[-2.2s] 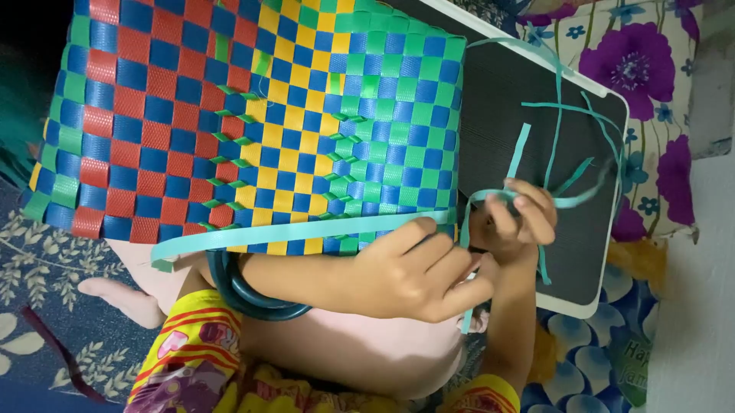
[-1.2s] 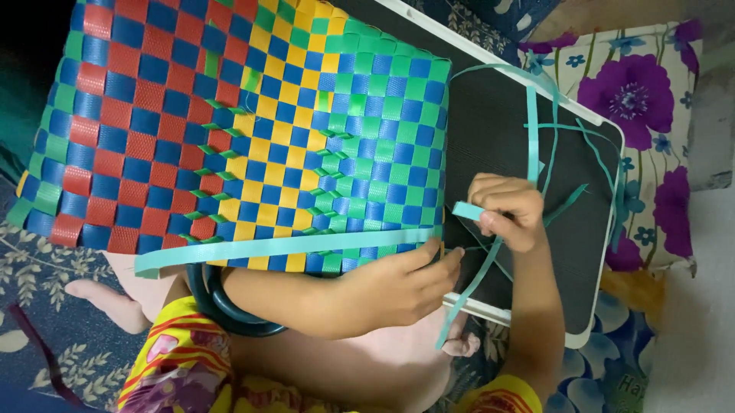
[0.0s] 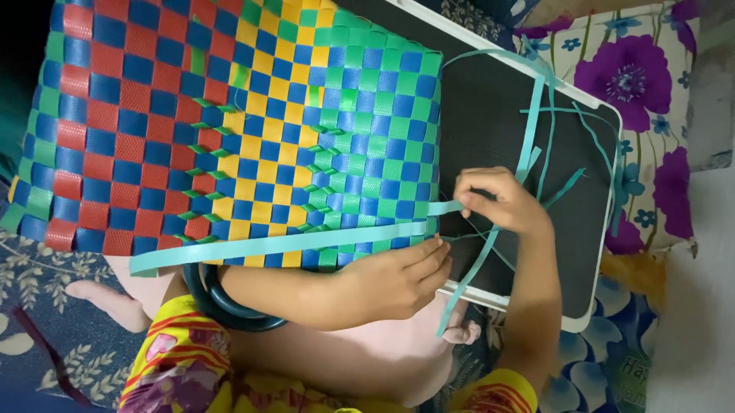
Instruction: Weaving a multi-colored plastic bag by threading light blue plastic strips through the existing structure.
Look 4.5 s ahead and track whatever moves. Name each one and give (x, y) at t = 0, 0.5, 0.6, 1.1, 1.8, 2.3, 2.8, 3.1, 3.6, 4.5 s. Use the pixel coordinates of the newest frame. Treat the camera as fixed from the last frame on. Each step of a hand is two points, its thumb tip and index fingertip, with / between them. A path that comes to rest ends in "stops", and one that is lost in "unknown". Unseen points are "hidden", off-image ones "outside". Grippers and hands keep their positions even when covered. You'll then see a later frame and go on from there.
light blue plastic strip: (523, 172) (519, 172) (517, 169) (519, 196) (514, 194) (510, 198) (504, 197) (506, 192) (503, 190) (501, 201)
right hand: (458, 192)/(465, 211) (447, 193)/(466, 211) (449, 192)/(470, 211) (443, 183)/(462, 215) (442, 198)/(460, 222) (433, 200)/(455, 223) (433, 204)/(453, 227) (439, 213)/(467, 228) (436, 200)/(453, 221) (438, 206)/(457, 224)

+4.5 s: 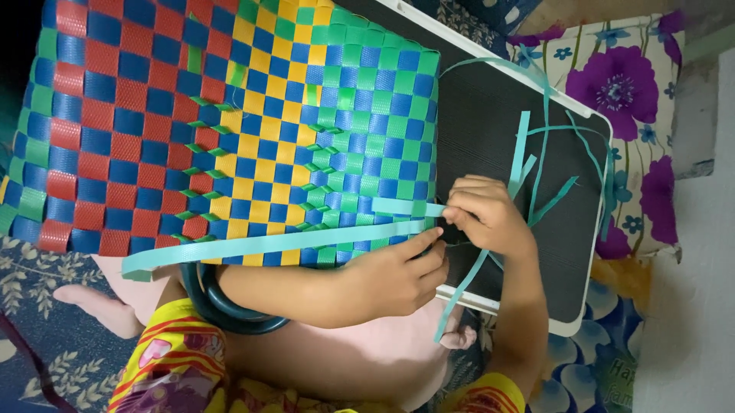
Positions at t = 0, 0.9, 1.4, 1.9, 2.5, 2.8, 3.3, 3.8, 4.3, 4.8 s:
light blue plastic strip: (500, 202) (489, 209) (487, 209) (480, 215) (480, 212) (476, 208) (465, 210) (452, 210) (445, 208) (442, 209)
left hand: (428, 268)/(427, 274) (430, 267)/(428, 271) (429, 267)/(430, 268) (434, 269)/(429, 271) (413, 275)/(429, 268) (415, 278)/(428, 270) (427, 271)/(424, 276) stops
right hand: (438, 206)/(456, 225) (449, 203)/(464, 225) (436, 197)/(454, 214) (433, 209)/(457, 216) (551, 224)/(551, 212) (506, 196)/(511, 204) (441, 209)/(469, 215) (420, 211)/(450, 216) (433, 208)/(456, 218) (443, 208)/(467, 213)

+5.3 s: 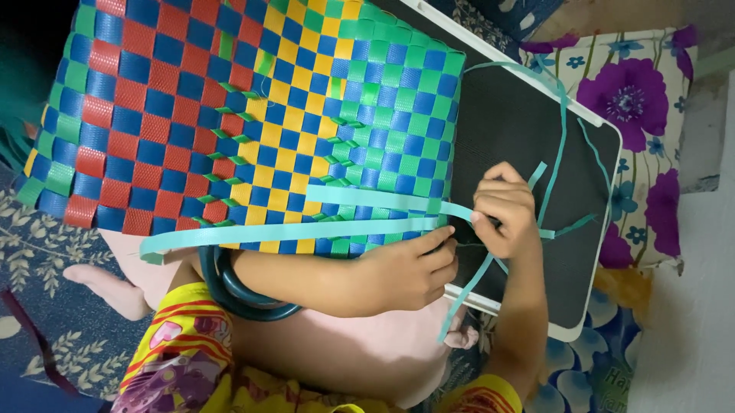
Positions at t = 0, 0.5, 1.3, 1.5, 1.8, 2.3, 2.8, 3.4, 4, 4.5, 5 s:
light blue plastic strip: (454, 209) (432, 206) (426, 210) (419, 211) (391, 207) (377, 213) (349, 200) (322, 207) (308, 231) (261, 213) (247, 211)
right hand: (468, 206)/(484, 228) (447, 205)/(465, 224) (456, 193)/(464, 202) (461, 202)/(467, 207) (444, 208)/(455, 208) (458, 199)/(466, 210) (462, 207)/(464, 216) (451, 209)/(458, 222) (486, 225)/(489, 236) (454, 205)/(454, 217) (482, 212)/(492, 236)

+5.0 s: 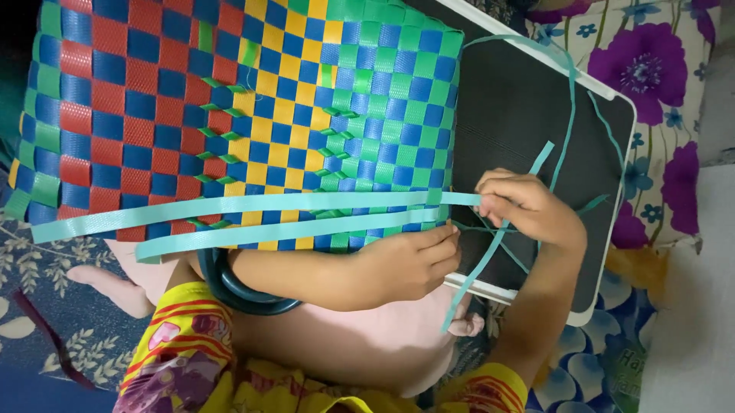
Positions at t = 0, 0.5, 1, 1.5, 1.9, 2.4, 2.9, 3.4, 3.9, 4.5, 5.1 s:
light blue plastic strip: (241, 204) (261, 216) (245, 220) (241, 213) (238, 212) (238, 214) (241, 213) (243, 224) (244, 227) (247, 220) (243, 221)
right hand: (482, 197)/(493, 221) (468, 191)/(482, 215) (449, 190)/(458, 219) (474, 181)/(460, 201) (471, 190)/(453, 199) (461, 200)/(435, 199) (472, 188)/(454, 192) (465, 201)/(444, 200) (473, 195)/(451, 196) (476, 199)/(449, 198) (472, 192)/(448, 193)

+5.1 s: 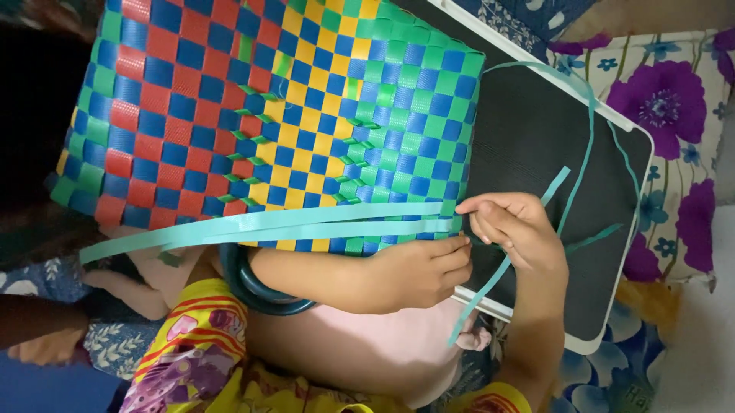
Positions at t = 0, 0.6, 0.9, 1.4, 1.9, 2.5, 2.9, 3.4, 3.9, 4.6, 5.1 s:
multicolored woven plastic bag: (276, 119) (277, 121) (280, 119) (275, 115) (266, 113) (256, 116) stops
light blue plastic strip: (270, 218) (251, 212) stops
light blue plastic strip: (517, 63) (517, 63) (517, 63) (517, 63) (480, 139) (455, 192) (430, 222) (485, 207) (508, 200) (540, 206) (562, 185)
left hand: (445, 266)/(451, 272) (442, 271)/(450, 276) (421, 268)/(447, 277) (459, 279)/(447, 281) (459, 283)/(446, 284) (489, 321)/(473, 301) (489, 278)/(481, 280) (487, 248)/(478, 250) (455, 198)/(477, 182) (443, 198)/(453, 190) (447, 200)/(459, 202)
right hand: (484, 206)/(461, 206) (507, 174)/(485, 172) (506, 160)/(513, 140) (455, 204)/(461, 182) (505, 165)/(498, 158) (482, 196)/(479, 192) (482, 232)/(492, 231) (529, 254)/(542, 243) (569, 252)/(603, 226) (658, 234)/(670, 239) (651, 183)/(655, 190)

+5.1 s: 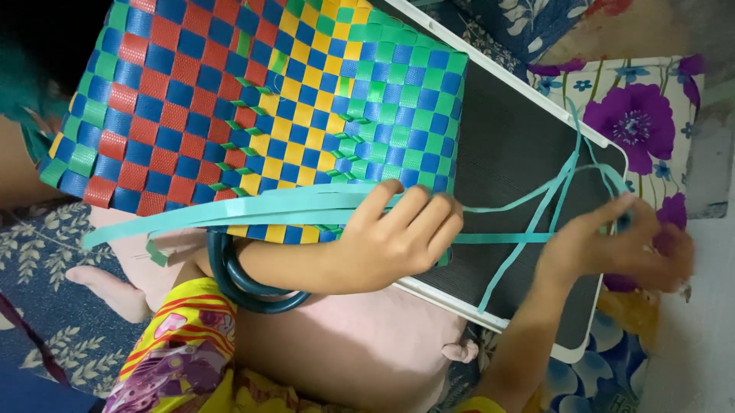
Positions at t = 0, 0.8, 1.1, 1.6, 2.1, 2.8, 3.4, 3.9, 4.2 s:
light blue plastic strip: (546, 189) (496, 230) (502, 237) (542, 230) (534, 214) (553, 187) (580, 184) (572, 184) (568, 176)
left hand: (441, 199)/(452, 200) (460, 218)/(457, 240) (469, 227)/(459, 245) (472, 237)/(445, 221) (465, 227)/(456, 233) (459, 246)/(461, 248) (451, 255)/(452, 257) (443, 258)/(455, 257) (440, 256)/(454, 255)
right hand: (626, 193)/(631, 202) (462, 234)/(456, 215) (460, 236)/(454, 209) (555, 238)/(547, 234) (508, 231)/(507, 209) (506, 198)/(498, 210) (545, 197)/(542, 225) (456, 191)/(481, 208) (456, 187)/(469, 195)

